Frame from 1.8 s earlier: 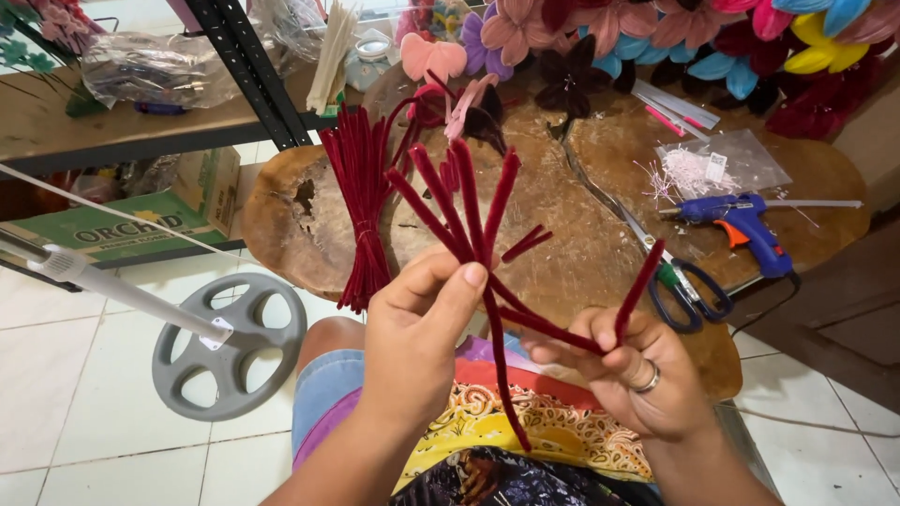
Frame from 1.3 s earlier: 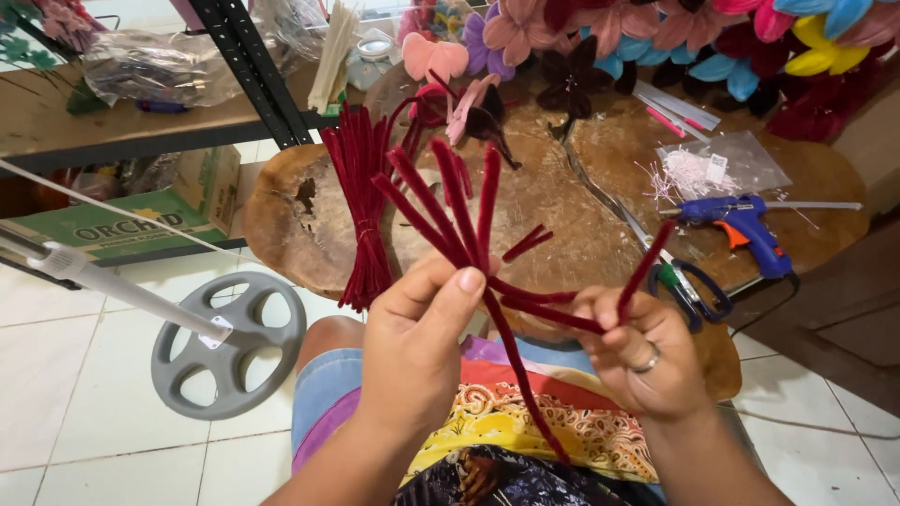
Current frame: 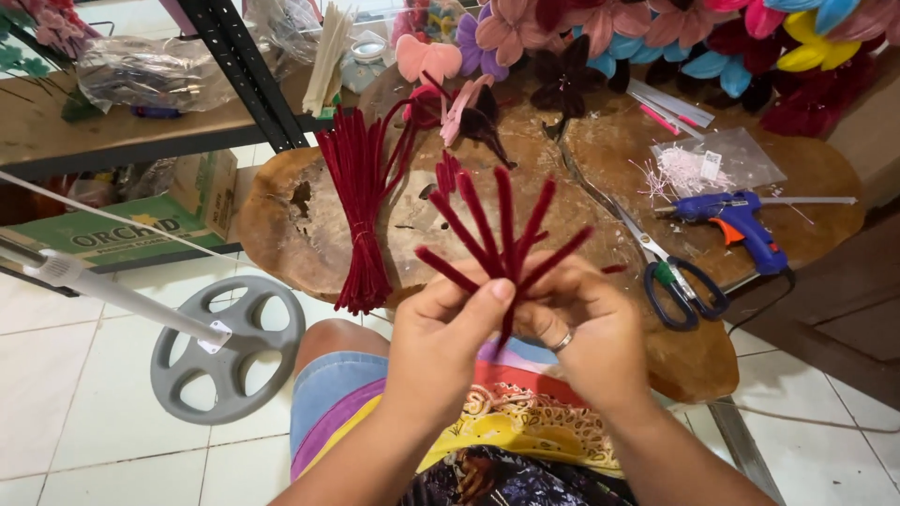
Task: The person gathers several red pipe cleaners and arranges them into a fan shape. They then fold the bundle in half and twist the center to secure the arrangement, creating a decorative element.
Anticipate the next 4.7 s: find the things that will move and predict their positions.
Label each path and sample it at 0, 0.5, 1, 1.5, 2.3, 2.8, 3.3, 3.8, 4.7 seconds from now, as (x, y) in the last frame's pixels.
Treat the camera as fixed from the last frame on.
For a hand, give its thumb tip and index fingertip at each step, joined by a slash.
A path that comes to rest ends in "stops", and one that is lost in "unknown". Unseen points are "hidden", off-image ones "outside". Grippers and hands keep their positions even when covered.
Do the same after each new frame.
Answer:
fan of red pipe cleaners: (506, 280) (502, 267) (509, 280) (517, 286) (527, 293) (524, 295) (530, 297) (527, 304) (522, 306)
left hand: (504, 287)/(518, 270) (497, 269)/(507, 290) (503, 288)/(473, 323) (515, 301)/(530, 295) (526, 312)/(524, 327) (526, 312)/(535, 324) (530, 316)/(541, 330) (530, 319)/(541, 337) (520, 323)/(520, 345)
right hand: (516, 307)/(530, 301) (522, 306)/(525, 251) (523, 323)/(518, 279) (522, 315)/(519, 283) (529, 328)/(514, 294) (526, 320)/(516, 295) (533, 324)/(527, 297) (534, 333)/(532, 305) (532, 329)/(510, 306)

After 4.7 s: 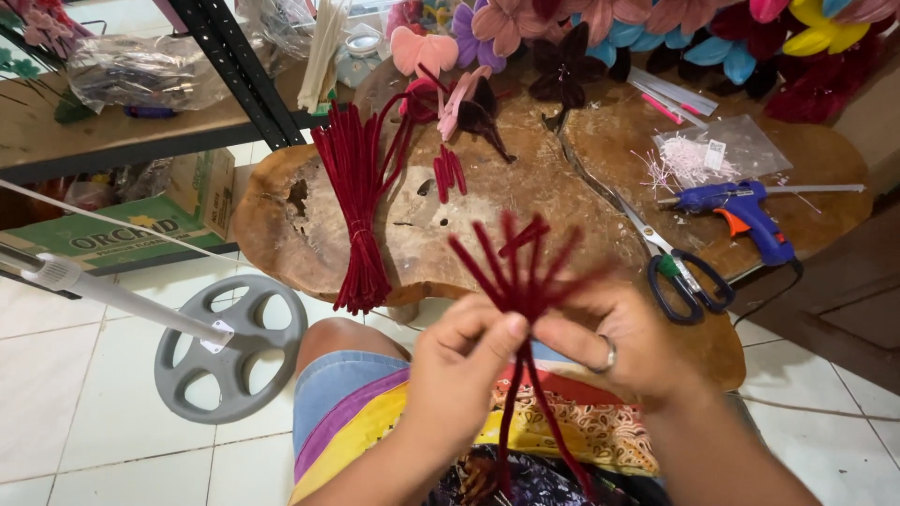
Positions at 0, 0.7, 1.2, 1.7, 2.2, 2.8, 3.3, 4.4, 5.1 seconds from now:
fan of red pipe cleaners: (523, 305) (462, 268) (485, 280) (495, 268) (499, 263) (474, 256) (462, 261) (481, 245) (523, 265)
short folded red pipe cleaner: (523, 236) (527, 244) (529, 249) (543, 243) (541, 242) (530, 282) (560, 280) (564, 292) hidden
left hand: (522, 323)/(522, 344) (459, 276)/(460, 298) (483, 292)/(481, 329) (494, 274)/(491, 304) (496, 268)/(503, 280) (471, 261)/(476, 300) (462, 268)/(458, 304) (482, 252)/(482, 292) (526, 269)/(530, 277)
right hand: (534, 329)/(510, 305) (509, 233)/(498, 243) (569, 251)/(565, 250) (520, 303)/(518, 282) (510, 302)/(516, 281) (528, 286)/(522, 278) (558, 284)/(552, 287) (561, 306)/(564, 305) (527, 292)/(531, 290)

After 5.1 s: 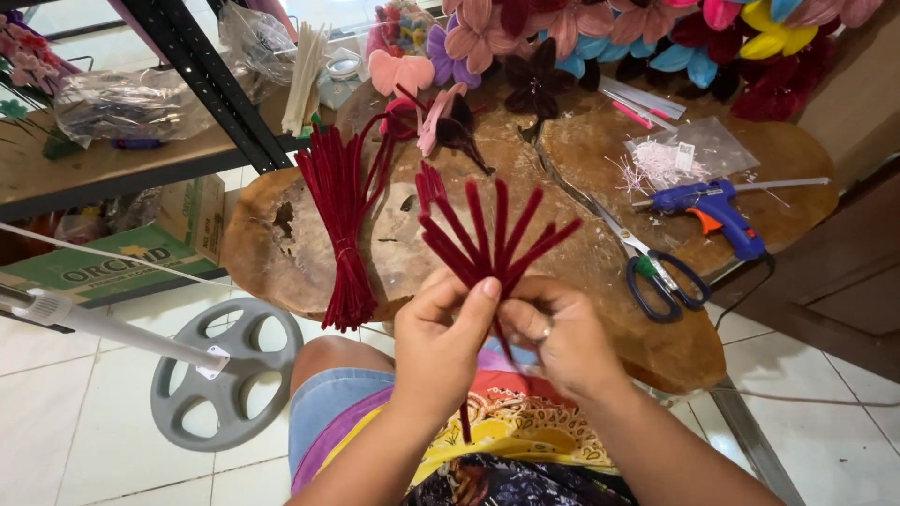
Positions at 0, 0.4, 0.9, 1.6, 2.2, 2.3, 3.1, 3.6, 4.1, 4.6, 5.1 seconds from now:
fan of red pipe cleaners: (495, 277) (501, 281) (494, 279) (500, 284) (505, 290) (505, 292) (512, 306) (514, 307) (519, 312) stops
left hand: (495, 281)/(500, 288) (503, 289)/(511, 301) (491, 284)/(474, 329) (497, 288)/(483, 329) (506, 298)/(509, 328) (508, 299)/(516, 330) (513, 316)/(499, 345) (517, 318)/(517, 350) (520, 324)/(512, 355) (515, 324)/(502, 356) (522, 323)/(493, 361)
right hand: (503, 302)/(507, 300) (517, 298)/(519, 280) (513, 300)/(542, 242) (515, 318)/(500, 268) (508, 316)/(507, 281) (509, 315)/(505, 283) (527, 324)/(527, 276) (532, 336)/(508, 292) (530, 342)/(517, 296) stops

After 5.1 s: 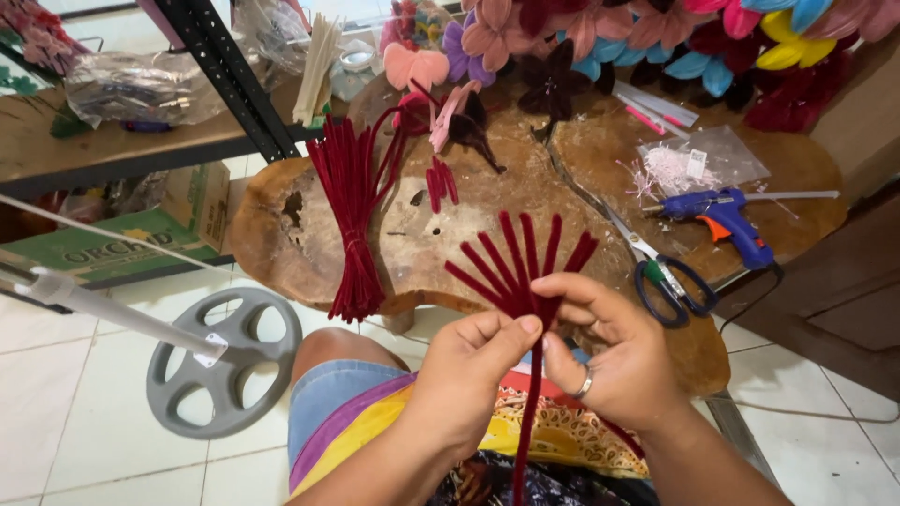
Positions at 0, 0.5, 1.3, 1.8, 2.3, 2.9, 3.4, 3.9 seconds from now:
fan of red pipe cleaners: (533, 311) (533, 315) (500, 297) (512, 303) (511, 304) (508, 300) (513, 302) (523, 308)
left hand: (536, 320)/(506, 357) (537, 327)/(539, 351) (498, 309)/(484, 347) (513, 317)/(510, 345) (509, 315)/(510, 345) (505, 310)/(502, 342) (513, 311)/(507, 346) (523, 317)/(519, 349)
right hand: (544, 339)/(537, 290) (541, 341)/(545, 295) (555, 278)/(558, 294) (543, 303)/(534, 288) (549, 305)/(529, 305) (548, 301)/(540, 295) (558, 299)/(543, 300) (559, 299)/(544, 283)

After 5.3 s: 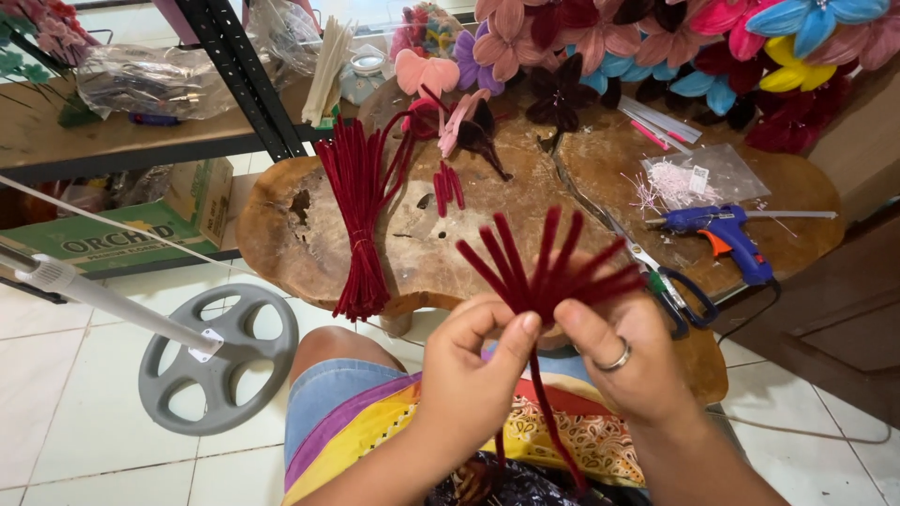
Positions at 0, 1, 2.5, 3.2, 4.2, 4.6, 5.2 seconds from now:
fan of red pipe cleaners: (534, 305) (498, 250) (486, 257) (516, 262) (539, 260) (569, 256) (568, 258)
left hand: (533, 317)/(523, 350) (486, 252)/(494, 271) (485, 262)/(478, 304) (514, 269)/(519, 288) (534, 276)/(520, 243) (542, 280)/(529, 251) (539, 269)/(535, 266)
right hand: (560, 307)/(537, 279) (510, 320)/(522, 276) (624, 289)/(603, 277) (518, 291)/(529, 277) (539, 273)/(539, 270) (575, 264)/(568, 269) (574, 265)/(568, 285)

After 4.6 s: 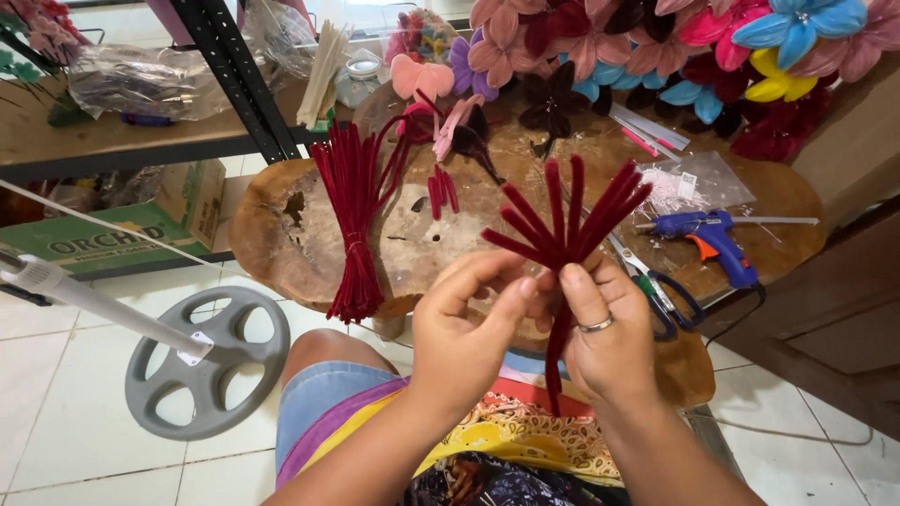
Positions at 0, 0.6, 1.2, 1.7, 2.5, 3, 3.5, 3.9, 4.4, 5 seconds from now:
fan of red pipe cleaners: (562, 259) (562, 261) (550, 270) (545, 273) (541, 278) (534, 270) (533, 278) (521, 265) stops
left hand: (537, 282)/(524, 253) (534, 271)/(530, 268) (532, 264)/(524, 265) (521, 267)/(510, 281) (516, 255)/(515, 281) (537, 264)/(535, 246) (545, 295)/(534, 305) (525, 264)/(520, 267) (528, 262)/(523, 258) (526, 266)/(521, 271)
right hand: (569, 267)/(561, 272) (568, 268)/(561, 288) (554, 279)/(553, 288) (553, 287)/(541, 289) (548, 294)/(535, 297) (537, 294)/(535, 303) (543, 295)/(533, 300) (521, 307)/(536, 282) (533, 298)/(535, 284) (528, 303)/(519, 303)

